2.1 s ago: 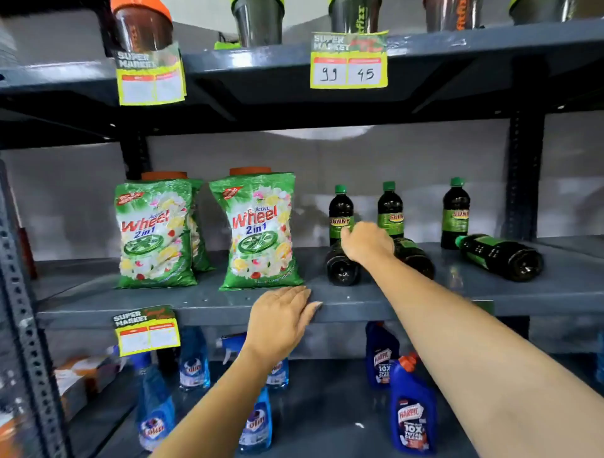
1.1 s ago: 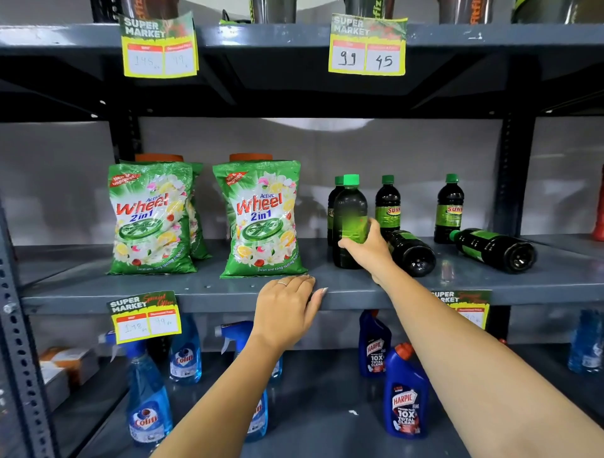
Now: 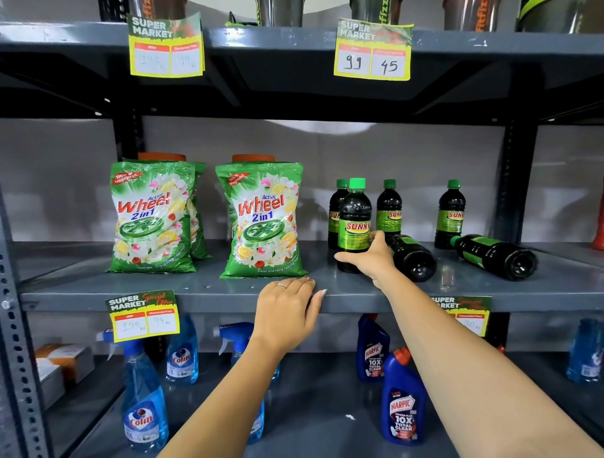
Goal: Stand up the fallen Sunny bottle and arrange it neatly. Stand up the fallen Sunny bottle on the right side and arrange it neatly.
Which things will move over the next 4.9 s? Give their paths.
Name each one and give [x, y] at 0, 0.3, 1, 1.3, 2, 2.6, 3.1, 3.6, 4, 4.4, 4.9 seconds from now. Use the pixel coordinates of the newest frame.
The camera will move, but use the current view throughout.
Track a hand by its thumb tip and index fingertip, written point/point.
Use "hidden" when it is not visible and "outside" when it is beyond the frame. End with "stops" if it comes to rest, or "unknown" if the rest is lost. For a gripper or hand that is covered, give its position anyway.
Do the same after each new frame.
dark Sunny bottle with green cap: [412, 258] [412, 258] [412, 258] [412, 258] [414, 259] [417, 227] [417, 227] [417, 227] [418, 227] [422, 228] [432, 235]
left hand: [318, 288]/[309, 285] [318, 288]/[309, 286] [317, 288]/[309, 288] [314, 288]/[305, 274] [421, 305]/[410, 290] [421, 304]/[413, 288] [412, 307]/[411, 288] stops
right hand: [336, 256]/[365, 238] [336, 251]/[358, 233] [337, 266]/[367, 242] [425, 210]/[439, 208] [399, 239]/[412, 253] [401, 246]/[422, 234] [404, 249]/[424, 230] [402, 249]/[424, 222] [406, 248]/[426, 227] [410, 253]/[417, 229] [420, 265]/[426, 234]

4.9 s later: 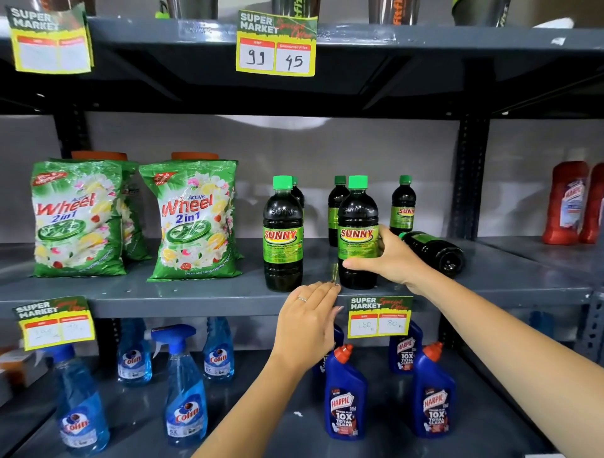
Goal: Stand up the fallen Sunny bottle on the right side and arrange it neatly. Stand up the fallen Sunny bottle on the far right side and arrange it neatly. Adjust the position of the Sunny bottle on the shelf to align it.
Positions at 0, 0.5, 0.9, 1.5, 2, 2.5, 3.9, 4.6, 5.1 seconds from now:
dark Sunny bottle with green cap: [358, 234] [358, 234] [358, 234] [358, 234] [358, 234] [358, 234] [358, 234] [362, 234] [374, 235]
dark Sunny bottle with green cap: [433, 253] [433, 253] [431, 254] [436, 224] [434, 225] [433, 224] [457, 232] stops
left hand: [336, 305]/[337, 287] [428, 297]/[422, 277] [443, 301]/[418, 284] [448, 300]/[431, 273] [446, 298]/[430, 271] [445, 298]/[429, 271] [443, 270]/[427, 256] [307, 273]/[273, 265] [321, 274]/[276, 265]
right hand: [343, 265]/[357, 233] [436, 212]/[447, 225] [417, 238]/[434, 251] [421, 239]/[436, 229] [425, 250]/[434, 232] [420, 255]/[436, 230] [490, 223]/[505, 206] [352, 278]/[363, 253] [362, 276]/[367, 252]

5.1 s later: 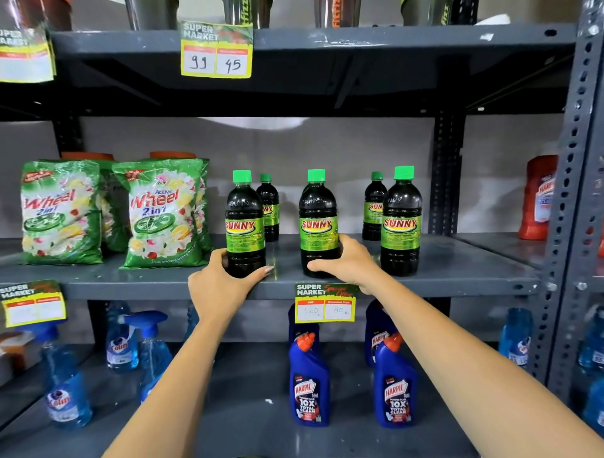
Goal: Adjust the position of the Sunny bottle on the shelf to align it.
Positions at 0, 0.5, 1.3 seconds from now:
left hand: [270, 262]/[231, 254] [297, 255]/[271, 236] [339, 263]/[314, 259]
right hand: [308, 264]/[319, 243] [384, 232]/[415, 211] [380, 266]/[405, 237]

